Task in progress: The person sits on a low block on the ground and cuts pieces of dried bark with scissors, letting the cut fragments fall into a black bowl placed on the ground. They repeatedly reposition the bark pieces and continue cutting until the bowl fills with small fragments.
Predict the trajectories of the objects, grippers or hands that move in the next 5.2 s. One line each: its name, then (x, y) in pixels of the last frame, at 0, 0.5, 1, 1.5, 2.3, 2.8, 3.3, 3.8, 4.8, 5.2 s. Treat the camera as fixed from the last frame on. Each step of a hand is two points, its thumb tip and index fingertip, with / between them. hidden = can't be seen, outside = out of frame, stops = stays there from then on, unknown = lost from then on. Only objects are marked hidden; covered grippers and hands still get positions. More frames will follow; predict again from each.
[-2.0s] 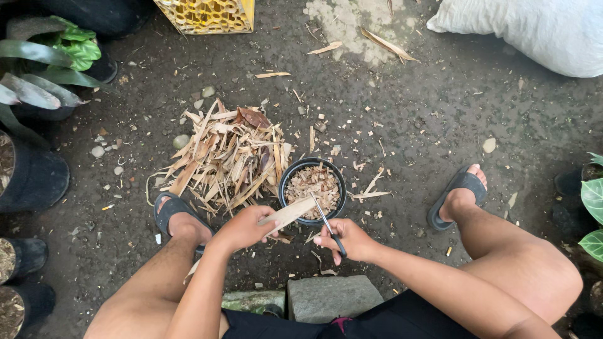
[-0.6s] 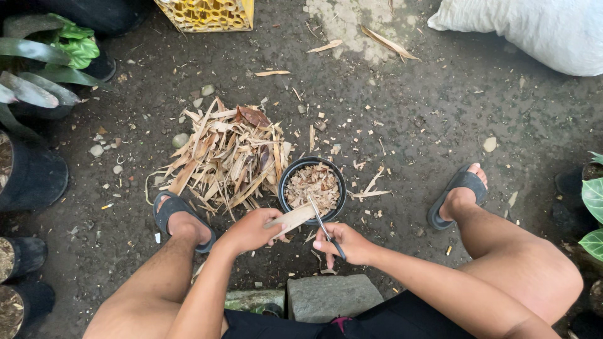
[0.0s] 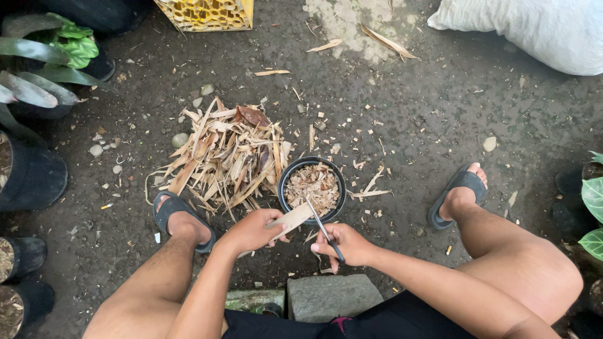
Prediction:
left hand: (286, 227)/(286, 230) (288, 227)/(288, 230) (290, 228)/(289, 231) (292, 227)/(293, 230) (290, 226)/(291, 229) (294, 227)/(293, 231) (295, 227)/(294, 231) (294, 224)/(296, 227) (298, 222)/(298, 227) (301, 221)/(302, 224)

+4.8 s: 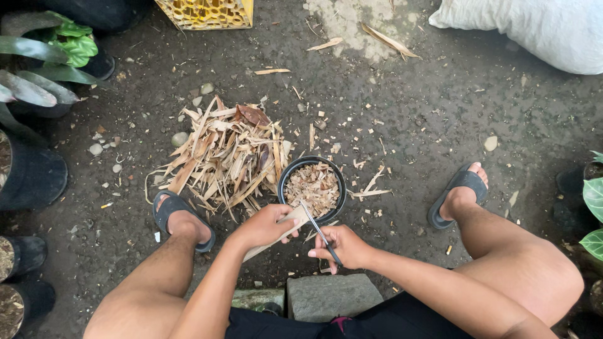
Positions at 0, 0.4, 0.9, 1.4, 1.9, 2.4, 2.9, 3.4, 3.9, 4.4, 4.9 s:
black-handled scissors: (321, 234) (321, 237) (328, 223) (339, 203) (365, 183) (353, 188) (357, 187) (349, 195) (331, 220) stops
long pale dried bark strip: (282, 232) (282, 233) (287, 236) (293, 219) (307, 183) (283, 203) (285, 202) (277, 199) (273, 200) stops
left hand: (298, 222)/(298, 226) (301, 221)/(302, 224) (308, 227)/(309, 228) (222, 170)/(278, 167) (278, 204)/(291, 213) (283, 207)/(288, 204) (295, 213)/(295, 204) (281, 202)/(285, 197) (282, 202)/(286, 199) (278, 199)/(282, 195) (279, 201)/(283, 200)
right hand: (309, 253)/(318, 252) (308, 253)/(314, 250) (312, 230)/(314, 233) (322, 212)/(325, 214) (348, 189)/(349, 194) (336, 198)/(338, 203) (340, 193)/(341, 198) (335, 201)/(335, 206) (317, 230)/(319, 232) stops

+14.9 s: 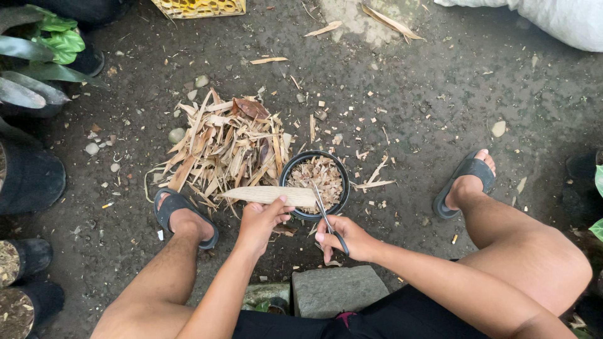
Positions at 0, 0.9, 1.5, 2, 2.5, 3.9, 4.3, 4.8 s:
black-handled scissors: (327, 220) (325, 228) (325, 228) (324, 229) (325, 223) (323, 228) stops
left hand: (282, 199)/(287, 199) (284, 199)/(287, 200) (286, 201)/(289, 201) (284, 201)/(288, 202) (287, 202)/(291, 202) (294, 202)/(294, 209) (296, 205)/(293, 209) (293, 210)/(291, 213)
right hand: (317, 236)/(321, 238) (313, 244)/(323, 245) (315, 242)/(319, 243) (313, 247)/(322, 247) (314, 234)/(318, 240) (311, 238)/(318, 244) (309, 246)/(317, 246) (314, 245)/(321, 246)

